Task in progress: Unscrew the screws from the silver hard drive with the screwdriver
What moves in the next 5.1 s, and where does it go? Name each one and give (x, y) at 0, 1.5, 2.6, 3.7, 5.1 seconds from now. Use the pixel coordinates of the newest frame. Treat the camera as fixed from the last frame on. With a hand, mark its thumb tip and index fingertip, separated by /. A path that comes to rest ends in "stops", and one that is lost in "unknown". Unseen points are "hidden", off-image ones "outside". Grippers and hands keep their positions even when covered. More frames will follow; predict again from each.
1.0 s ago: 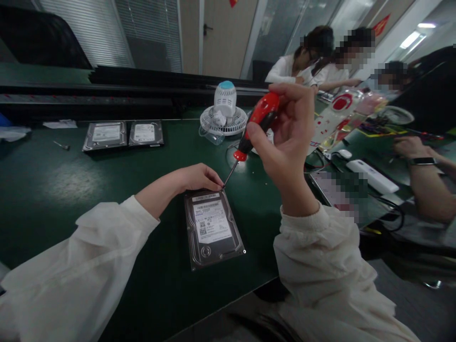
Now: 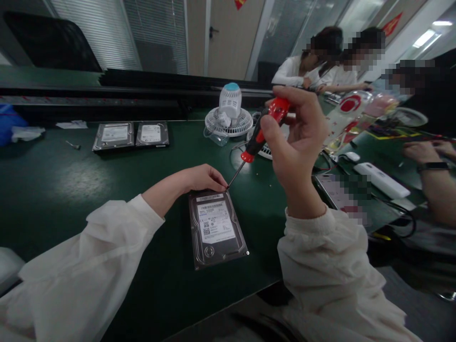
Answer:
right hand: (267, 122)/(273, 88) (267, 125)/(274, 78) (264, 124)/(272, 89) (259, 124)/(283, 98) (273, 127)/(287, 94)

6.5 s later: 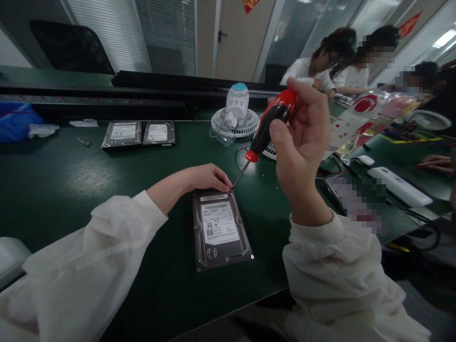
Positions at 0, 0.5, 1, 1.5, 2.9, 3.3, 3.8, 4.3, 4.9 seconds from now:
right hand: (271, 132)/(288, 82) (264, 128)/(286, 82) (277, 128)/(294, 76) (277, 133)/(299, 80) (264, 130)/(288, 90) (263, 131)/(285, 84) (278, 127)/(293, 79) (270, 128)/(286, 85) (263, 127)/(289, 79)

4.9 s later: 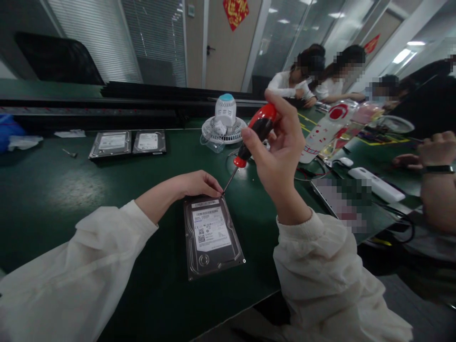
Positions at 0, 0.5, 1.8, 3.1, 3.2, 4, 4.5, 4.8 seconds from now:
right hand: (245, 135)/(264, 93) (246, 138)/(266, 93) (251, 136)/(263, 103) (259, 128)/(265, 97) (250, 130)/(263, 98) (247, 134)/(272, 111) (252, 134)/(268, 104) (256, 132)/(267, 101)

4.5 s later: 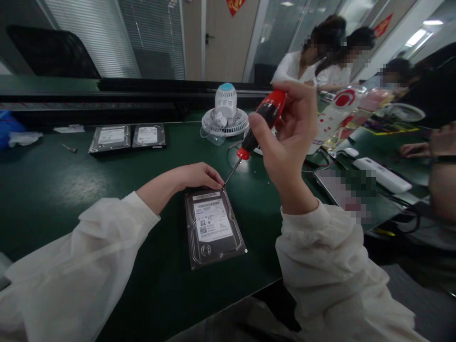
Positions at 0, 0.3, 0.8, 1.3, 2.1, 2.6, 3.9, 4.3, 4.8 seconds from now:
red and black screwdriver: (254, 135) (253, 134) (255, 134) (259, 138) (260, 138) (261, 139) (288, 137) (276, 188) (260, 212)
right hand: (253, 121)/(271, 86) (258, 118)/(270, 83) (257, 116)/(272, 78) (265, 119)/(272, 80) (258, 124)/(264, 93) (258, 117)/(264, 104) (297, 113)/(303, 108) (275, 194)/(292, 194) (257, 223)/(257, 210)

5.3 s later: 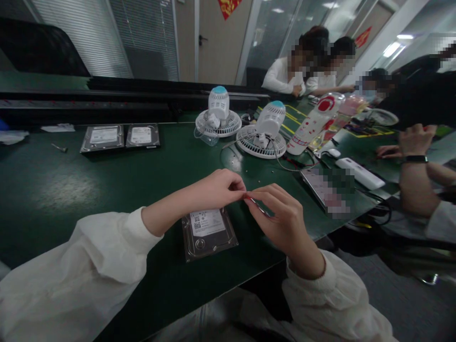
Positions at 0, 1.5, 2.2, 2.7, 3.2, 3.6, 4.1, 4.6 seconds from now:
red and black screwdriver: (254, 206) (254, 206) (258, 204) (258, 146) (269, 149) (260, 156) (254, 157) (251, 154)
left hand: (246, 194)/(242, 199) (229, 250)/(220, 235) (225, 247)/(232, 220) (234, 244)/(232, 214) (237, 243)/(231, 213) (238, 243)/(228, 211) stops
right hand: (248, 199)/(244, 197) (259, 171)/(256, 167) (263, 214)/(255, 207) (252, 128)/(271, 116) (259, 139)/(293, 115) (254, 155)/(286, 118) (245, 159)/(277, 115) (241, 156)/(269, 105)

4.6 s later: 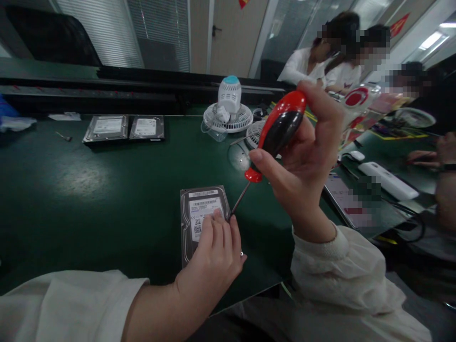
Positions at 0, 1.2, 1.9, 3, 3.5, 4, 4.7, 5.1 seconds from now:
red and black screwdriver: (266, 152) (265, 153) (269, 154) (274, 153) (276, 153) (273, 158) (283, 155) (304, 143)
right hand: (255, 153)/(298, 86) (255, 165)/(296, 100) (259, 159)/(310, 100) (264, 161)/(319, 98) (264, 162)/(320, 97) (270, 166)/(303, 103) (282, 154)/(324, 99) (304, 132)/(348, 103)

